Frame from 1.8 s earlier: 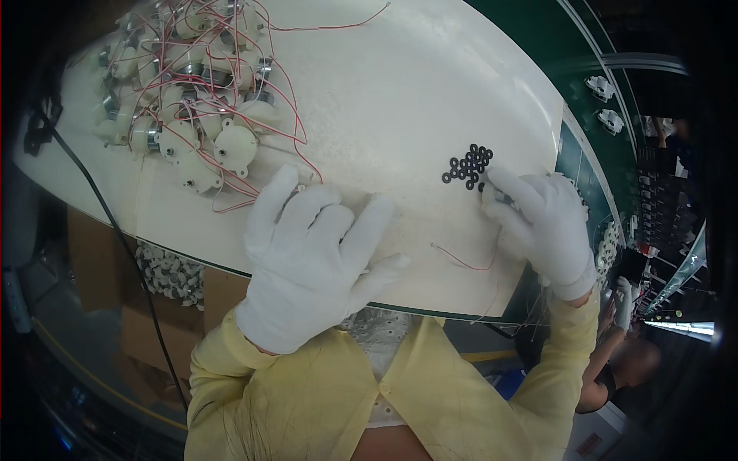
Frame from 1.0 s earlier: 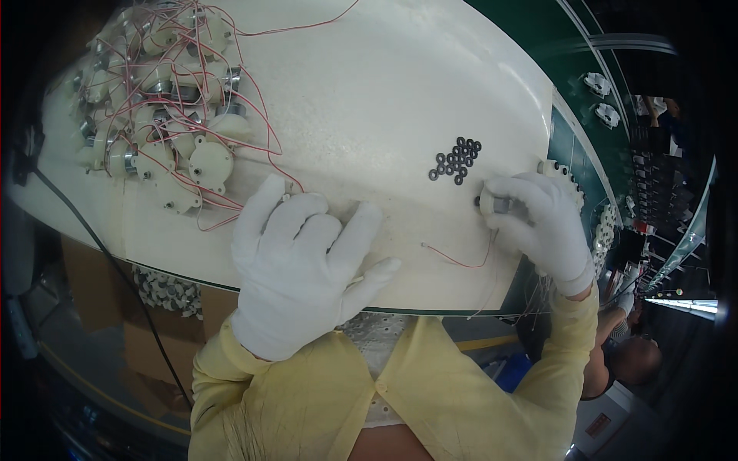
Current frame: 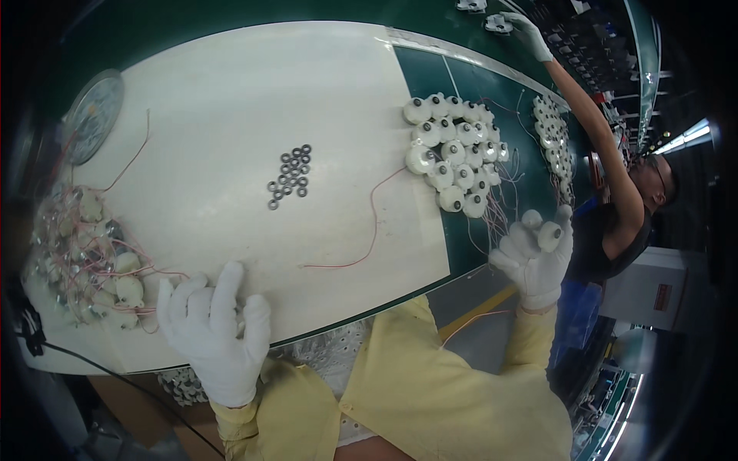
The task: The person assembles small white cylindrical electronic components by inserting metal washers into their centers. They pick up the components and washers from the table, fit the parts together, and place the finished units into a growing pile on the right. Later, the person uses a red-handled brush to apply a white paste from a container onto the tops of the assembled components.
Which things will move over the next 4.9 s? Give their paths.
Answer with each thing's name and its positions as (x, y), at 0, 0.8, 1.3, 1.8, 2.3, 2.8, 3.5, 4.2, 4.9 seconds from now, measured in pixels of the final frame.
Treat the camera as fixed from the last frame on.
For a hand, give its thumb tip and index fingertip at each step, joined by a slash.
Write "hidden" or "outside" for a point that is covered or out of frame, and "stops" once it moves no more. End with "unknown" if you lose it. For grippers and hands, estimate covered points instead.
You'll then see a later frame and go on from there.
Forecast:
white cylindrical component with wires: (550, 236) (507, 172) (501, 170) hidden hidden hidden hidden hidden hidden
white cylindrical component with wires: (239, 319) (226, 317) (228, 318) (266, 317) (438, 296) (383, 176) (350, 167) (327, 179) (348, 196)
white cylindrical component with wires: (123, 316) (123, 316) (123, 316) (123, 316) (123, 316) (133, 309) (161, 305) (167, 314) (167, 313)
dark metal washer: (557, 233) (511, 168) (504, 165) hidden hidden hidden hidden hidden hidden
dark metal washer: hidden hidden hidden hidden hidden (303, 191) (303, 191) (305, 191) (332, 204)
left hand: (248, 297)/(232, 267) (229, 296)/(220, 267) (224, 298)/(219, 269) (237, 323)/(212, 274) (268, 326)/(234, 292) (138, 315)/(124, 305) (167, 296)/(127, 272) (177, 301)/(132, 274) (176, 298)/(133, 275)
right hand: (566, 203)/(533, 218) (518, 159)/(511, 146) (508, 162)/(517, 140) (461, 224)/(471, 167) (482, 367)/(325, 165) (376, 200)/(354, 159) (358, 183)/(337, 152) (348, 187)/(308, 173) (377, 194)/(342, 186)

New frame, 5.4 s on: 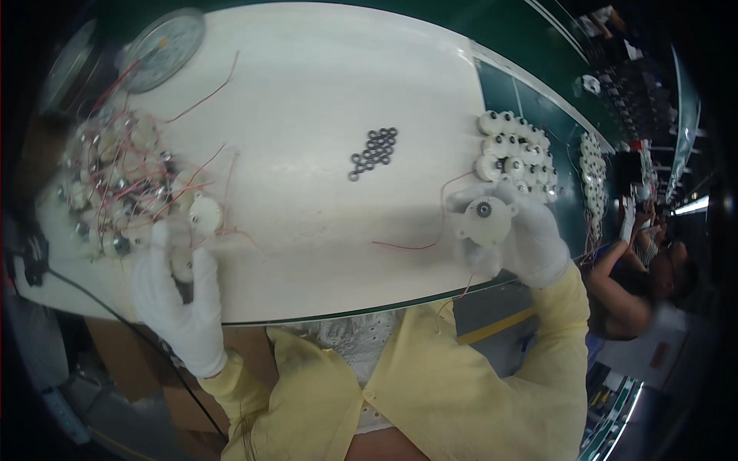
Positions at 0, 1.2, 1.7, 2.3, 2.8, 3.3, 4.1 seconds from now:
white cylindrical component with wires: (485, 220) (540, 213) hidden hidden hidden hidden hidden
white cylindrical component with wires: (182, 265) (188, 293) (286, 335) (454, 309) (614, 262) (460, 114) (415, 82)
white cylindrical component with wires: (205, 214) (205, 214) (205, 214) (214, 220) (221, 225) (271, 263) (283, 264)
dark metal washer: (483, 210) (542, 209) hidden hidden hidden hidden hidden
left hand: (197, 251)/(159, 221) (188, 288)/(148, 263) (329, 333)/(274, 332) (236, 215)/(215, 198) (229, 212)/(206, 190) (276, 253)/(259, 228) (285, 262)/(269, 231)
right hand: (497, 195)/(439, 199) (547, 212)/(558, 191) (556, 254)/(578, 230) (480, 286)/(416, 299) (632, 255)/(615, 233) (450, 130)/(452, 99) (417, 84)/(405, 74)

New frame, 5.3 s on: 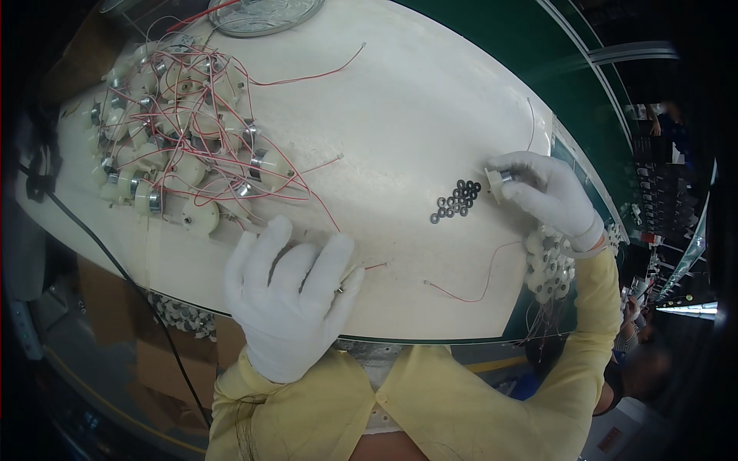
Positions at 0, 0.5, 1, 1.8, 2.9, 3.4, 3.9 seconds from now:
white cylindrical component with wires: (500, 181) (489, 180) (502, 155) (558, 145) (682, 267) (558, 322) (561, 298)
white cylindrical component with wires: (343, 280) (344, 282) (345, 279) (344, 269) (323, 269) (310, 263) (303, 265)
dark metal washer: (476, 187) (475, 186) (509, 166) (557, 139) hidden hidden hidden
left hand: (338, 273)/(340, 241) (337, 274)/(342, 241) (338, 273)/(341, 241) (335, 260)/(339, 234) (308, 254)/(310, 225) (292, 248)/(293, 216) (285, 251)/(284, 217)
right hand: (507, 188)/(492, 168) (500, 195)/(487, 165) (508, 164)/(504, 148) (569, 144)/(541, 130) (692, 268)/(687, 243) (560, 317)/(548, 306) (554, 295)/(565, 280)

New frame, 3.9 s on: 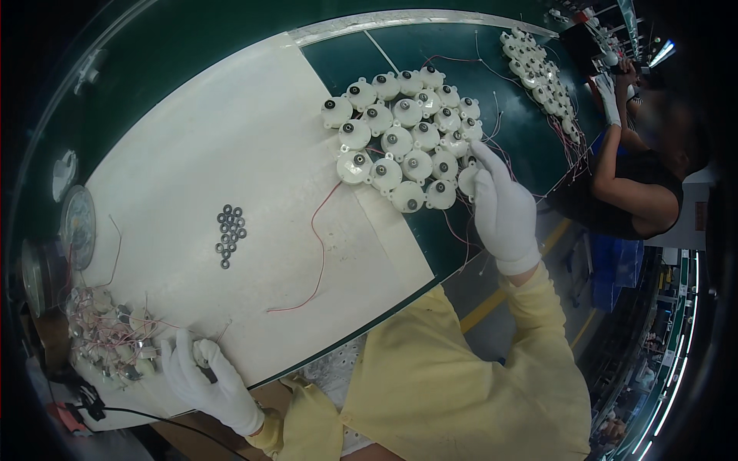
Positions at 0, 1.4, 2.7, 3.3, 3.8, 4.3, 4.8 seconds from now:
white cylindrical component with wires: (204, 353) (202, 356) (198, 351) (199, 355) (196, 392) (308, 416) (385, 357)
left hand: (201, 347)/(179, 332) (200, 350)/(176, 335) (191, 345)/(173, 331) (198, 346)/(177, 335) (205, 398)/(158, 398) (314, 446)/(258, 383) (187, 353)/(154, 330)
right hand: (479, 174)/(476, 146) (510, 188)/(503, 176) (405, 441)/(387, 433) (525, 414)/(519, 406) (412, 404)/(411, 389) (308, 399)/(281, 389) (414, 368)/(362, 366)

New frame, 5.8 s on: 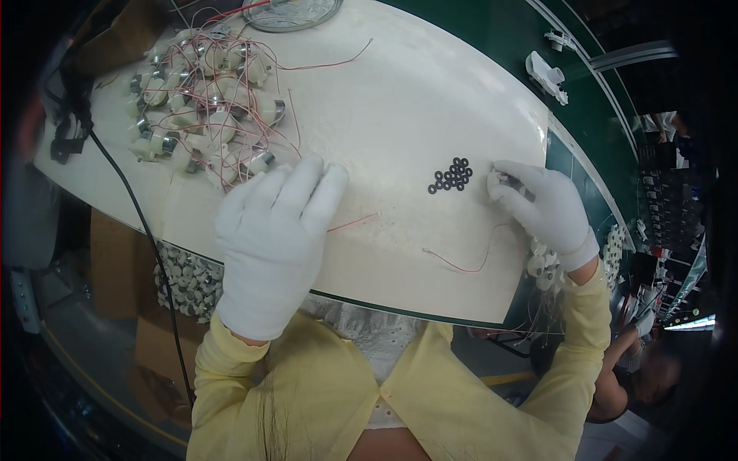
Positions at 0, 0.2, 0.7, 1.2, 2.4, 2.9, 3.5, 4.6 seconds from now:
white cylindrical component with wires: (500, 184) (499, 179) (492, 171) (492, 171) (497, 175) (487, 165) (497, 182) (616, 277)
dark metal washer: hidden (468, 171) (468, 171) (468, 171) (468, 171) (468, 171) (481, 188) (619, 284)
left hand: (312, 203)/(334, 169) (323, 213)/(347, 180) (324, 212)/(340, 170) (320, 210)/(339, 170) (320, 213)/(341, 171) (321, 214)/(342, 171) (322, 214)/(341, 171) (329, 204)/(341, 164)
right hand: (497, 192)/(503, 173) (502, 181)/(495, 158) (501, 155)/(488, 155) (490, 189)/(484, 149) (501, 191)/(490, 155) (491, 179)/(483, 147) (498, 198)/(495, 166) (625, 280)/(609, 236)

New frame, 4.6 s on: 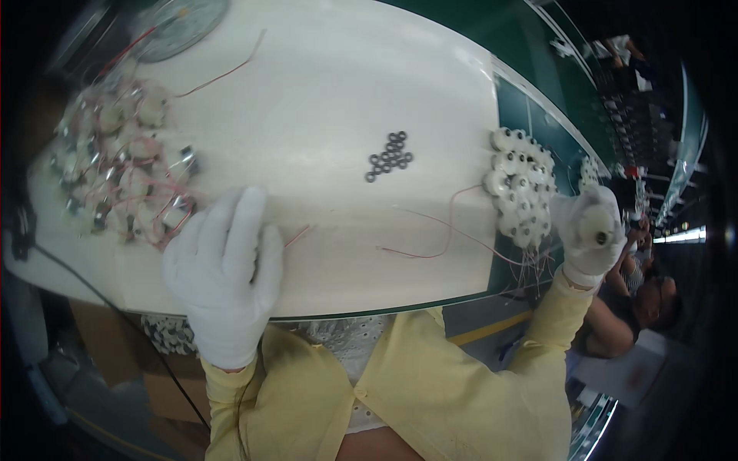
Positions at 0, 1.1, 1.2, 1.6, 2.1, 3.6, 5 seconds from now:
white cylindrical component with wires: (596, 227) (548, 166) (545, 165) (546, 167) (545, 166) (544, 171) hidden
white cylindrical component with wires: hidden (223, 229) (223, 229) (223, 230) (222, 231) (219, 233) (332, 261)
left hand: (259, 229)/(254, 189) (224, 226)/(212, 186) (224, 226)/(211, 186) (223, 227)/(209, 185) (222, 226)/(206, 185) (224, 225)/(209, 183) (345, 254)/(314, 191)
right hand: (607, 229)/(581, 183) (549, 149)/(545, 159) (542, 148)/(541, 153) (547, 167)/(545, 151) (548, 165)/(548, 150) (551, 170)/(543, 156) (434, 249)/(435, 194)

